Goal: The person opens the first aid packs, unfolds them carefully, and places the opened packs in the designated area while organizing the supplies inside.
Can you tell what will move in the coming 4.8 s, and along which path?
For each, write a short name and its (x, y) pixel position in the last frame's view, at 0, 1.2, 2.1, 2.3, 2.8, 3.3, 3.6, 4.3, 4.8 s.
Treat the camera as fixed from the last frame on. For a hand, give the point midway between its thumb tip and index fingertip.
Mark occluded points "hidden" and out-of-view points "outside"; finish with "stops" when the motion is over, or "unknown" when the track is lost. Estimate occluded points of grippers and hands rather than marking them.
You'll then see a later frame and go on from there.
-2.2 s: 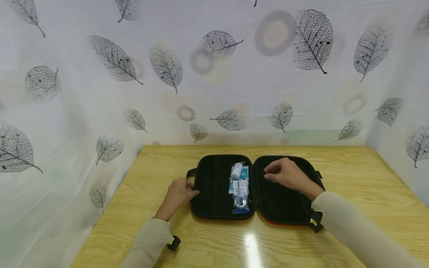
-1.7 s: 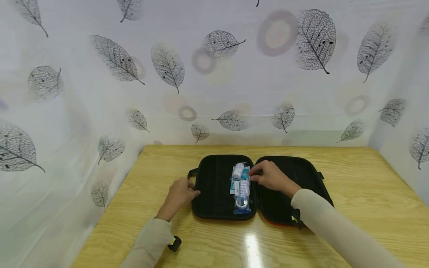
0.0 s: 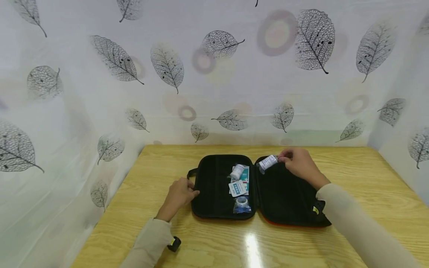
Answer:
wrapped white bandage roll: (267, 162) (307, 163) (299, 164) (298, 164) (297, 166) (294, 168) (286, 169) (283, 169) (283, 169)
right hand: (280, 159) (320, 163) (309, 163) (308, 164) (305, 167) (302, 169) (296, 170) (294, 171) (273, 158)

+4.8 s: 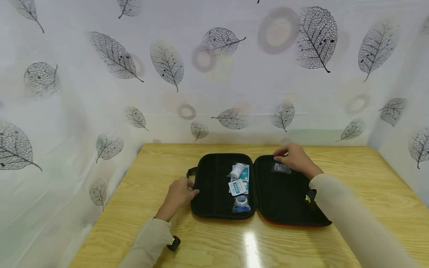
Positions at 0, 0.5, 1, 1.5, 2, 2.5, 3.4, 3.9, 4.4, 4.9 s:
wrapped white bandage roll: (237, 170) (237, 170) (237, 170) (236, 171) (239, 170) (259, 162) (308, 170) (308, 177) (299, 180) (289, 180)
right hand: (274, 157) (252, 163) (245, 165) (244, 168) (247, 165) (268, 157) (320, 168) (318, 176) (309, 182) (301, 184)

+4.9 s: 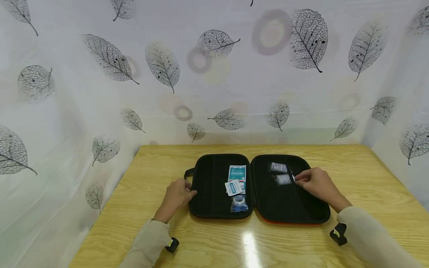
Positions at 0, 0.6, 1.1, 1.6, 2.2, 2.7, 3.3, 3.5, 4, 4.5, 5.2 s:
white and blue wipe sachet: (233, 188) (233, 188) (233, 188) (233, 188) (233, 188) (235, 189) (234, 188) (236, 184) (250, 173) (246, 179) (254, 173)
right hand: (296, 183) (295, 182) (289, 173) (263, 174) (239, 178) (236, 183) (239, 183) (242, 179) (256, 168) (253, 173) (261, 168)

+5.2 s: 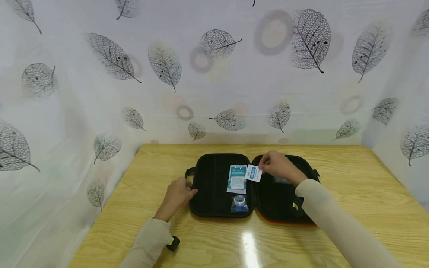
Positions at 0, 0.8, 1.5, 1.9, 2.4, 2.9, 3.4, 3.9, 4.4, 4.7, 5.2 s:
white and blue wipe sachet: (253, 173) (303, 176) (302, 188) (294, 193) (292, 196) stops
small white square sachet: (237, 182) (237, 182) (237, 182) (237, 182) (237, 182) (237, 182) (237, 182) (237, 182) (238, 182) (238, 181) (212, 168)
left hand: (195, 190) (195, 190) (194, 190) (195, 189) (194, 188) (193, 188) (214, 188) (227, 189) (231, 190) (230, 188) (206, 175)
right hand: (261, 168) (312, 174) (312, 186) (304, 191) (304, 189) (320, 186) (321, 190) stops

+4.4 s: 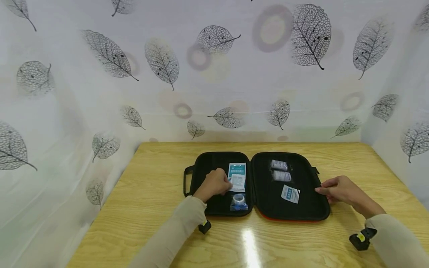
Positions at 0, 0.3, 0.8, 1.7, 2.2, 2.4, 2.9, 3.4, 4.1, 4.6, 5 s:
small white square sachet: (237, 180) (237, 179) (211, 167) (207, 165) (216, 165) (220, 165) stops
teal and white flat packet: (237, 173) (237, 173) (237, 173) (237, 173) (237, 173) (237, 173) (237, 173) (237, 173) (238, 178) (237, 177) (227, 167)
left hand: (230, 189) (229, 186) (205, 173) (202, 172) (205, 172) (208, 171) (213, 167) (227, 177) (233, 179) (231, 178) (221, 170)

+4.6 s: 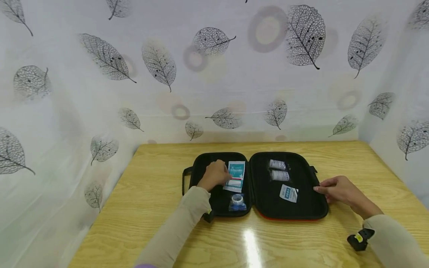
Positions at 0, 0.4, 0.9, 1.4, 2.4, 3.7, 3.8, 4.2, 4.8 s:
teal and white flat packet: (235, 176) (224, 167) (204, 170) (199, 175) (216, 180) (221, 179) stops
left hand: (230, 178) (219, 171) (199, 171) (194, 176) (208, 181) (219, 186) (222, 189) (230, 197) (226, 192)

